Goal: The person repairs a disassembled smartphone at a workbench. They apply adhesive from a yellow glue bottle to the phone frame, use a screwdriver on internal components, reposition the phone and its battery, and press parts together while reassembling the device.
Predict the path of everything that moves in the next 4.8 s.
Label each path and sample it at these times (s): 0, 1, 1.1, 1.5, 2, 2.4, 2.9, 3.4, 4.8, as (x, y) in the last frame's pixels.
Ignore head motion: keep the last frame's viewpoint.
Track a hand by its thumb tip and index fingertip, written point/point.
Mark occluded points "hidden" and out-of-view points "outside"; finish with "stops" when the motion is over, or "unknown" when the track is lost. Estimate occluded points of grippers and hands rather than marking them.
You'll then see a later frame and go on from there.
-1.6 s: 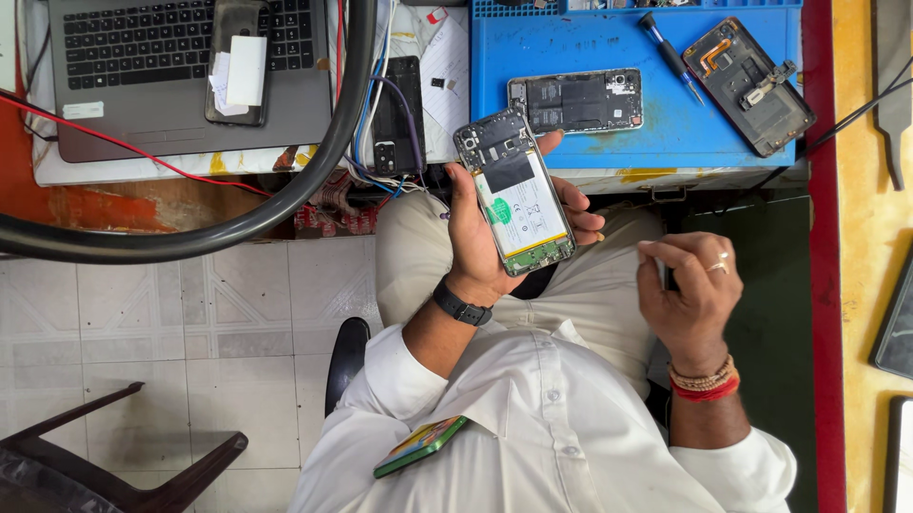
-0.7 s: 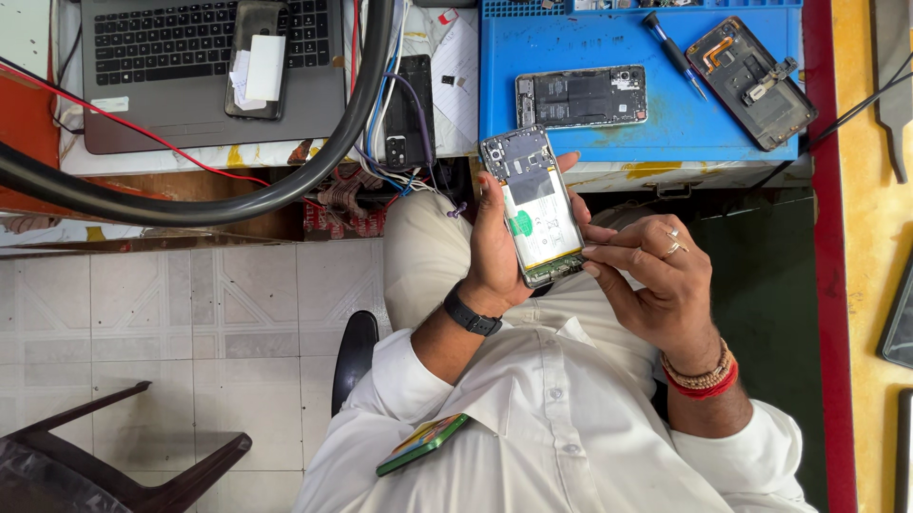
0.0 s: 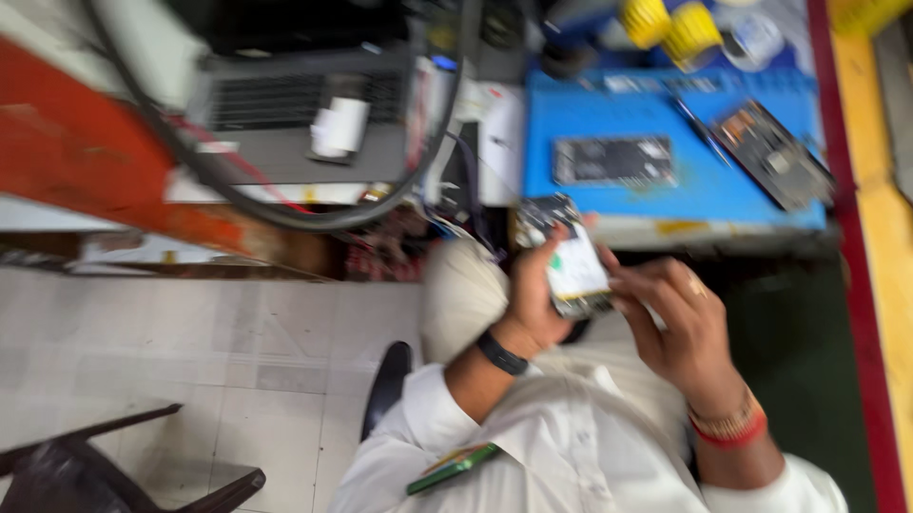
opened smartphone with white battery: (562, 256) (501, 269) (488, 278) (479, 284) (507, 308) (514, 309) (501, 294) (517, 237) (562, 200)
small green circuit board: (582, 304) (597, 282) (586, 292) (565, 305) (576, 318) (585, 328) (563, 328) (587, 267) (636, 226)
dark phone frame with black battery: (613, 161) (613, 161) (613, 161) (613, 161) (613, 161) (613, 161) (613, 161) (589, 134) (596, 114)
left hand: (553, 227)/(595, 217) (482, 253)/(527, 235) (469, 262)/(514, 243) (465, 273)/(504, 246) (515, 333)/(530, 280) (513, 313)/(539, 261) (498, 297)/(525, 243) (513, 234)/(536, 187) (534, 175)/(583, 155)
right hand: (623, 294)/(620, 280) (605, 256)/(602, 252) (591, 264)/(587, 257) (568, 287)/(563, 275) (595, 313)/(598, 307) (603, 306)/(601, 308) (625, 263)/(636, 232) (590, 162)/(597, 96) (653, 229)/(655, 207)

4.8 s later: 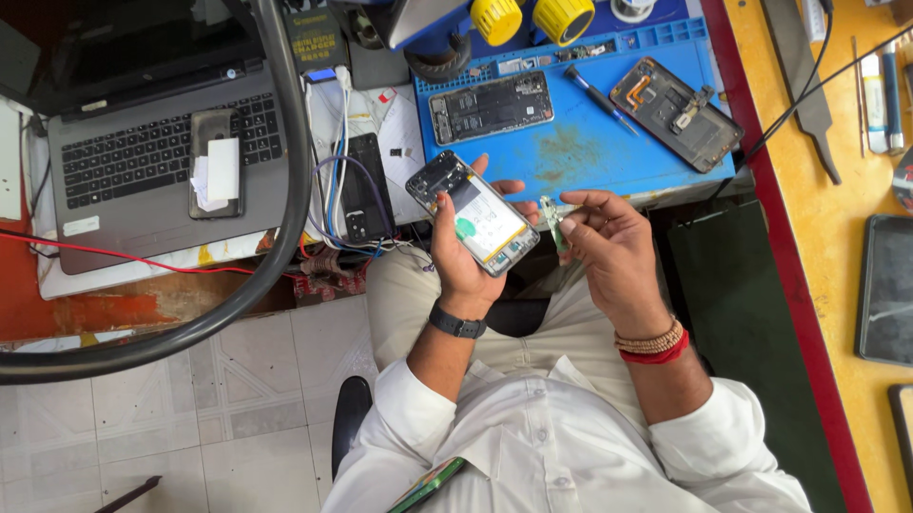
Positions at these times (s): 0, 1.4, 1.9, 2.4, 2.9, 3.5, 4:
opened smartphone with white battery: (472, 212) (481, 195) (479, 194) (475, 188) (478, 192) (480, 182) (471, 187)
small green circuit board: (552, 224) (557, 194) (556, 190) (555, 182) (552, 166) (554, 154) (550, 159)
left hand: (434, 195)/(484, 158) (465, 203)/(477, 162) (462, 202)/(474, 161) (483, 202)/(465, 179) (483, 207)/(483, 217) (485, 206)/(486, 220) (484, 310)/(479, 307)
right hand: (568, 224)/(566, 200) (573, 196)/(570, 187) (574, 192)/(571, 184) (571, 178)/(576, 170) (567, 155)/(569, 151) (567, 143)/(568, 137) (697, 154)/(726, 140)

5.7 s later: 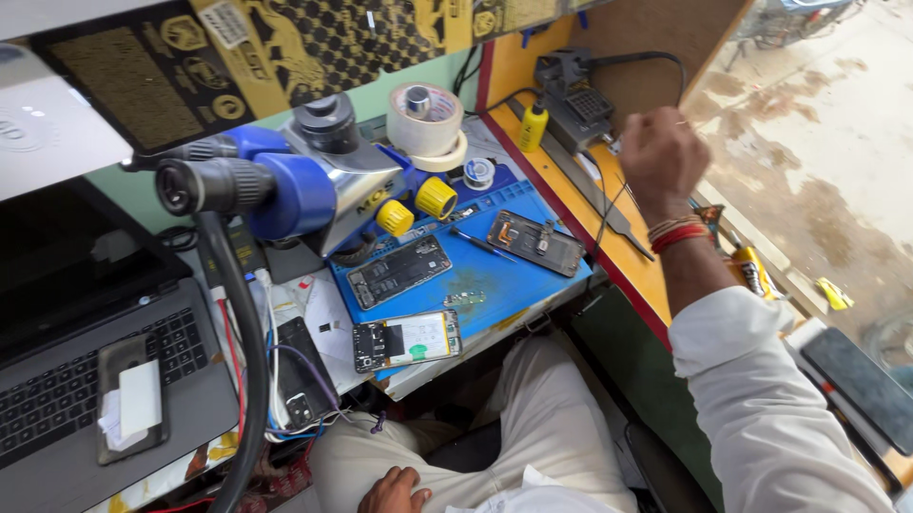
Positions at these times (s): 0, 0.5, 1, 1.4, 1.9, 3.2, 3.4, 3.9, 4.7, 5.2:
yellow squeeze bottle: (532, 127) (533, 118) (554, 146) (541, 300) (528, 311) (514, 304) (516, 305) (531, 307) (534, 305) (571, 177)
left hand: (428, 493)/(415, 479) (430, 509)/(414, 489) (431, 427)/(424, 431) (437, 299)/(435, 301) (427, 299)/(429, 297) (428, 298)/(428, 300) (428, 299)/(428, 300) (428, 299)/(428, 300) (433, 298)/(428, 302) (454, 474)/(448, 474)
right hand: (632, 121)/(641, 129) (514, 124)/(543, 107) (567, 131)/(582, 113) (528, 307)/(541, 277) (516, 322)/(520, 295) (502, 316)/(505, 289) (504, 316)/(507, 289) (518, 316)/(524, 290) (520, 312)/(527, 288) (562, 179)/(579, 161)

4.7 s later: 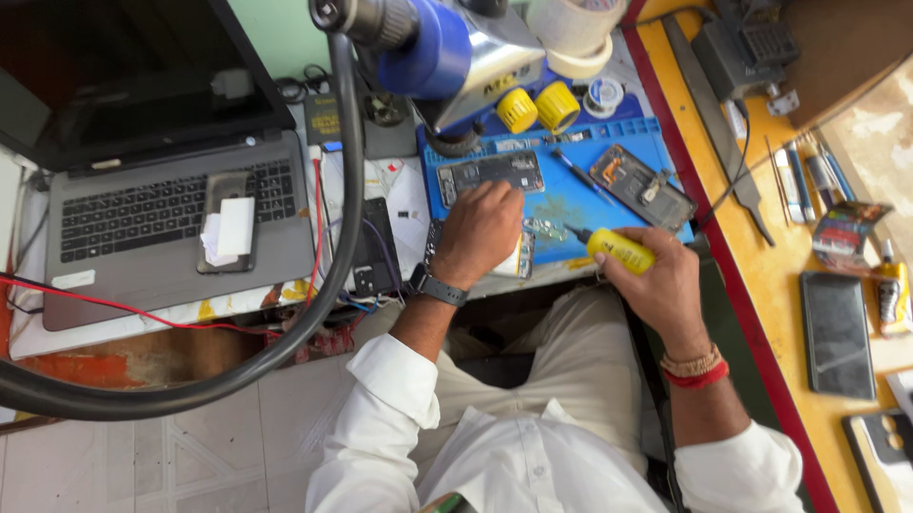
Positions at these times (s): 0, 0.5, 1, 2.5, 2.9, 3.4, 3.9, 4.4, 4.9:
yellow squeeze bottle: (619, 251) (716, 122) (687, 58) (623, 47) stops
small blue-handled brush: (836, 174) (836, 174) (836, 174) hidden hidden hidden hidden (596, 201) (559, 204)
left hand: (517, 214)/(510, 217) (485, 382)/(479, 380) (466, 383)/(458, 383) (477, 368)/(467, 369) (473, 368)/(464, 369) (464, 383)/(452, 388) (477, 382)/(467, 381) (500, 240)/(516, 186) (499, 233)/(526, 185)
right hand: (602, 254)/(618, 232) (703, 122)/(732, 106) (668, 55)/(709, 36) (863, 176)/(855, 180) (851, 172)/(839, 186) (818, 185)/(841, 180) unknown

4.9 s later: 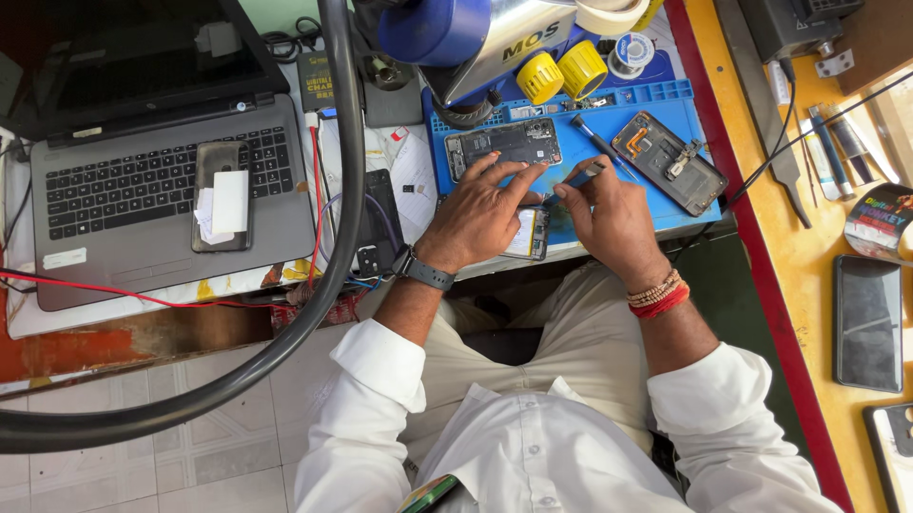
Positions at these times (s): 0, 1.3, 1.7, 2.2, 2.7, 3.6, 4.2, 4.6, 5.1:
small blue-handled brush: (578, 180) (575, 185) (569, 186) (590, 194) (597, 200) (613, 186) (579, 168) (587, 166) (593, 185)
left hand: (512, 210)/(543, 159) (509, 194)/(530, 153) (509, 196)/(531, 154) (546, 222)/(543, 191) (557, 234)/(539, 219) (554, 234)/(540, 219) (554, 235)/(541, 219) (554, 243)/(541, 223) (554, 245)/(540, 223)
right hand: (558, 191)/(575, 177) (553, 197)/(566, 184) (552, 197)/(567, 182) (570, 198)/(585, 187) (572, 204)/(584, 193) (586, 189)/(604, 180) (559, 176)/(584, 167) (571, 164)/(596, 162) (579, 190)/(594, 177)

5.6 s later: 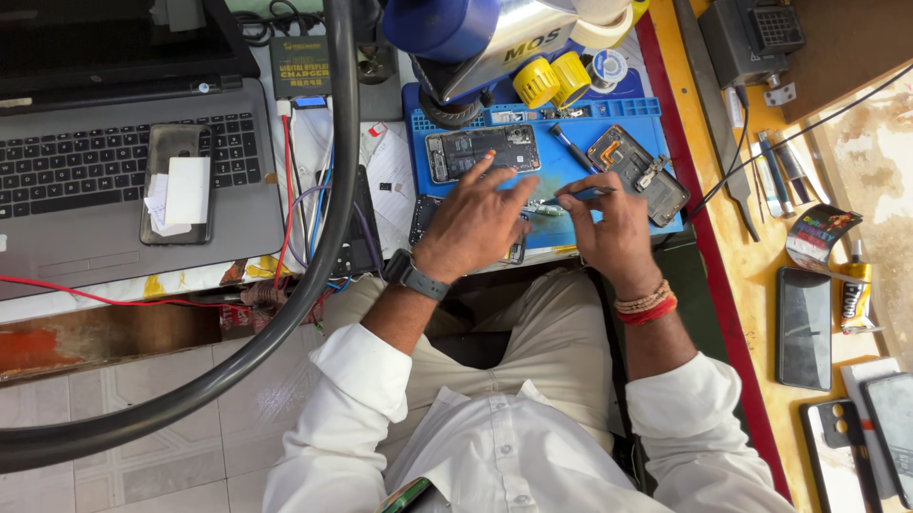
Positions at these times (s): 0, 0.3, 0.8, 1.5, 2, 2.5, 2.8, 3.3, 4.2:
opened smartphone with white battery: (468, 229) (468, 229) (468, 229) (468, 229) (468, 229) (468, 229) (468, 229) (468, 229) (466, 252)
small green circuit board: (544, 209) (524, 207) (523, 206) hidden hidden (544, 210) (544, 210) (539, 211) (541, 241)
small blue-handled brush: (582, 195) (555, 197) (548, 184) hidden hidden (606, 192) (571, 188) (578, 195) (578, 195)
left hand: (528, 233)/(535, 185) (506, 197)/(528, 153) (501, 195)/(526, 150) (492, 212)/(525, 161) (499, 214)/(530, 170) (503, 248)/(513, 197) (487, 273)/(496, 210) (478, 270)/(483, 279) (474, 272)/(475, 275)
right hand: (561, 196)/(575, 187) (538, 201)/(549, 191) (532, 196)/(546, 183) (523, 215)/(544, 201) (562, 202)/(585, 203) (607, 208)/(627, 203) (577, 198)/(590, 179) (555, 217)/(564, 212) (555, 255)/(547, 229)

